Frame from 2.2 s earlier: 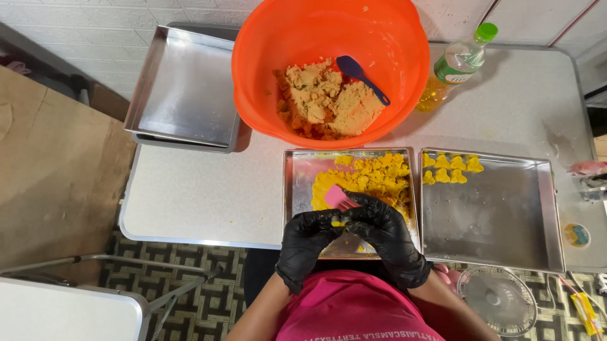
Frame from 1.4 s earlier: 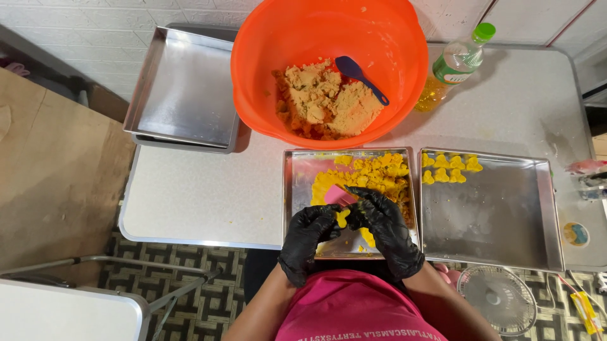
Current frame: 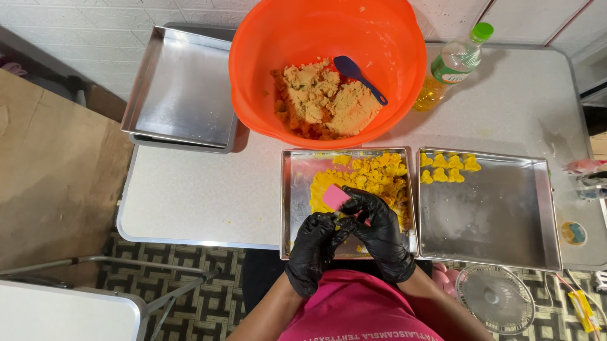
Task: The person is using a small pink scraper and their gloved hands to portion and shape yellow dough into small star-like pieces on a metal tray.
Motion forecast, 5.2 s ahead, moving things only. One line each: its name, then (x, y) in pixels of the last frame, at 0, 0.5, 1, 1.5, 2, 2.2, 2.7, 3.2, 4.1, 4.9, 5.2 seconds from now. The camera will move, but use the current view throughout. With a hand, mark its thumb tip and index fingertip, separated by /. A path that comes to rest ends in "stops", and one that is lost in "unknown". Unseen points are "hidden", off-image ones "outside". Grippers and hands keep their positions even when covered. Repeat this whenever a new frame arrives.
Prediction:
left hand: (331, 224)/(332, 217) (332, 221)/(332, 205) (336, 224)/(331, 215) (337, 224)/(329, 214) (335, 222)/(328, 214) (331, 216)/(327, 212) (333, 217)/(327, 210) (336, 222)/(331, 208) (335, 220)/(339, 211) (340, 222)/(333, 206) (343, 221)/(335, 204)
right hand: (341, 218)/(347, 205) (355, 233)/(341, 216) (357, 232)/(338, 216) (349, 237)/(331, 214) (344, 236)/(331, 214) (354, 231)/(340, 205) (350, 220)/(347, 191) (344, 229)/(339, 213) (341, 222)/(340, 195) (336, 223)/(339, 197) (344, 222)/(334, 206)

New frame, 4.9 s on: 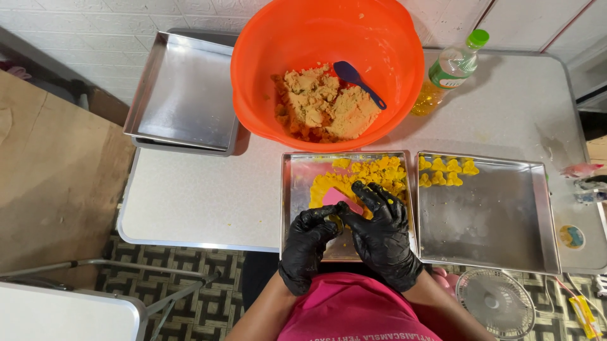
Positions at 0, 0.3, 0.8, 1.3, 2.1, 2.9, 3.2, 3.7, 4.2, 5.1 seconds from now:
right hand: (335, 224)/(338, 199) (343, 223)/(333, 208) (350, 228)/(342, 219) (343, 234)/(335, 220) (349, 234)/(334, 223) (351, 233)/(345, 206) (359, 236)/(340, 223) (352, 228)/(339, 208) (357, 230)/(341, 219) (351, 231)/(337, 221)

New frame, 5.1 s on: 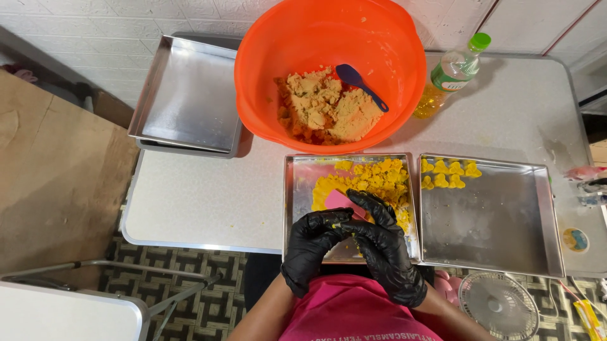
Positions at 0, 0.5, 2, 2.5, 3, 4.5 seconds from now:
small metal cookie cutter: (337, 225) (340, 224) (340, 224) (345, 226) (343, 226) (353, 213)
left hand: (347, 231)/(348, 215) (345, 229)/(342, 211) (341, 232)/(344, 215) (349, 235)/(354, 216) (349, 231)/(349, 214) (338, 239)/(334, 214)
right hand: (355, 232)/(342, 223) (352, 229)/(350, 225) (349, 233)/(356, 201) (384, 247)/(357, 227) (364, 239)/(346, 220) (352, 209)/(355, 206)

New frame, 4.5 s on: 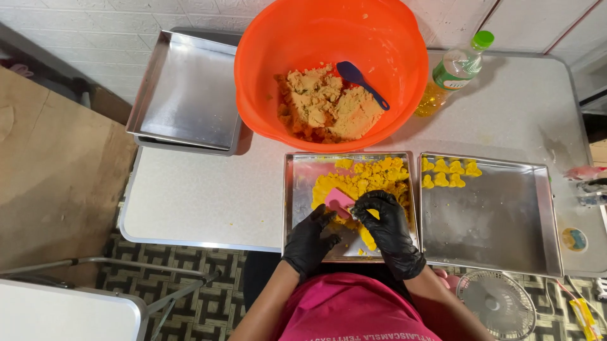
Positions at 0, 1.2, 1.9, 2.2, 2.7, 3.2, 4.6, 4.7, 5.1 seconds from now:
small metal cookie cutter: (353, 212) (341, 214) (339, 218) (340, 220) (339, 221) (340, 214) (347, 211) (344, 208) (318, 203)
left hand: (338, 238)/(333, 212) (341, 219)/(336, 211) (343, 225)/(339, 203) (342, 227)/(339, 205) (345, 224)/(333, 199) (340, 218)/(335, 210) (343, 221)/(344, 216) (338, 217)/(335, 212) (320, 209)/(315, 200)
right hand: (352, 207)/(355, 205) (338, 218)/(340, 204) (344, 221)/(340, 210) (342, 221)/(338, 210) (343, 223)/(340, 212) (344, 213)/(341, 201) (344, 205)/(345, 193) (342, 208)/(342, 191) (346, 218)/(343, 213)

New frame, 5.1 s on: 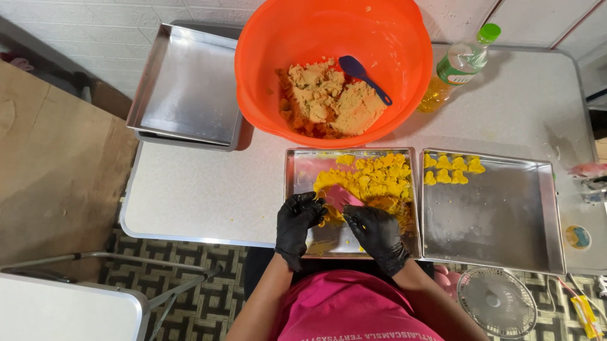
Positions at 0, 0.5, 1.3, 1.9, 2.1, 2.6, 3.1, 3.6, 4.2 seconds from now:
small metal cookie cutter: (320, 200) (323, 196) (343, 207) (344, 208) (342, 207) (360, 212) (344, 210) stops
left hand: (321, 205)/(316, 196) (321, 204)/(317, 194) (345, 217)/(338, 194) (344, 217)/(342, 207) (332, 207)/(334, 191) (328, 205)/(322, 192) (334, 210)/(332, 204) (333, 207)/(336, 206) (349, 220)/(345, 216)
right hand: (347, 215)/(344, 209) (362, 209)/(346, 190) (347, 209)/(349, 198) (344, 214)/(350, 202) (346, 211)/(347, 200) (360, 211)/(358, 199) (348, 211)/(348, 196) (350, 210)/(348, 197) (351, 215)/(338, 199)

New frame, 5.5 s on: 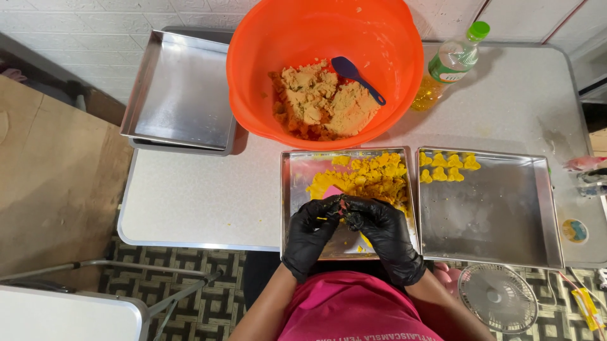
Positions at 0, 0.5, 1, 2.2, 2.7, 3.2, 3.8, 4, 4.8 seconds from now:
right hand: (341, 215)/(342, 202) (335, 222)/(339, 208) (338, 220)/(340, 206) (346, 215)/(347, 200) (344, 222)/(341, 211) (337, 226)/(333, 216) (340, 220)/(338, 211) (349, 213)/(348, 202) (343, 218)/(345, 202)

